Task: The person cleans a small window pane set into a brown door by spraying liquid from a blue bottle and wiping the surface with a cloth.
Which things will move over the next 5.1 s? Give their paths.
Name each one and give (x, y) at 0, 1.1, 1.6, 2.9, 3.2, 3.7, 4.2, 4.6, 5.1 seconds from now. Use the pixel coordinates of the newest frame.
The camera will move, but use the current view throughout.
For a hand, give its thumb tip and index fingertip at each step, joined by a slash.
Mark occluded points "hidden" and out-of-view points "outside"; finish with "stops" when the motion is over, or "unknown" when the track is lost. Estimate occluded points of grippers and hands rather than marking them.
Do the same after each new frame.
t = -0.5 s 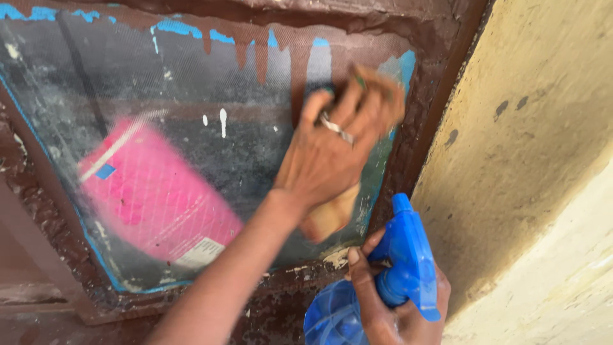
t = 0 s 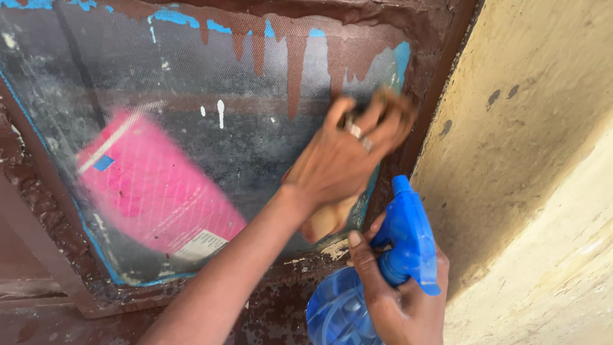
tan cleaning cloth: (349, 177) (282, 192) (253, 183) (177, 180) (129, 138) (93, 134) (75, 130) (146, 228) (179, 216)
blue spray bottle: (383, 273) (334, 267) (302, 267) (227, 294) (189, 309) (164, 310) (153, 316) (165, 313) (212, 290)
left hand: (366, 146)/(398, 111) (296, 171)/(313, 143) (267, 166)/(275, 129) (185, 159)/(159, 120) (137, 119)/(75, 66) (101, 123)/(40, 72) (72, 106)/(1, 52) (162, 200)/(140, 164) (196, 189)/(190, 155)
right hand: (354, 235)/(373, 234) (303, 232)/(325, 223) (266, 238)/(291, 219) (192, 275)/(208, 251) (147, 289)/(168, 259) (121, 285)/(143, 260) (107, 291)/(130, 267) (127, 284)/(147, 264) (183, 269)/(197, 244)

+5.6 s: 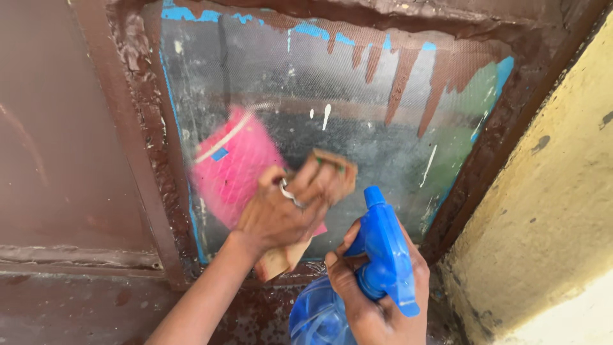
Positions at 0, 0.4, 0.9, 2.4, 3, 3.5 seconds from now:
tan cleaning cloth: (306, 211) (340, 143) (354, 111) (437, 114) (460, 138) (458, 140)
blue spray bottle: (362, 281) (387, 284) (410, 270) (469, 260) (490, 267) (492, 258)
left hand: (327, 184)/(333, 153) (354, 128)/(351, 92) (369, 99)/(360, 50) (457, 94)/(452, 45) (479, 114)/(484, 78) (475, 122)/(487, 83)
right hand: (330, 258)/(350, 241) (356, 259)/(376, 242) (380, 246)/(398, 231) (438, 231)/(459, 222) (461, 234)/(477, 225) (464, 233)/(483, 222)

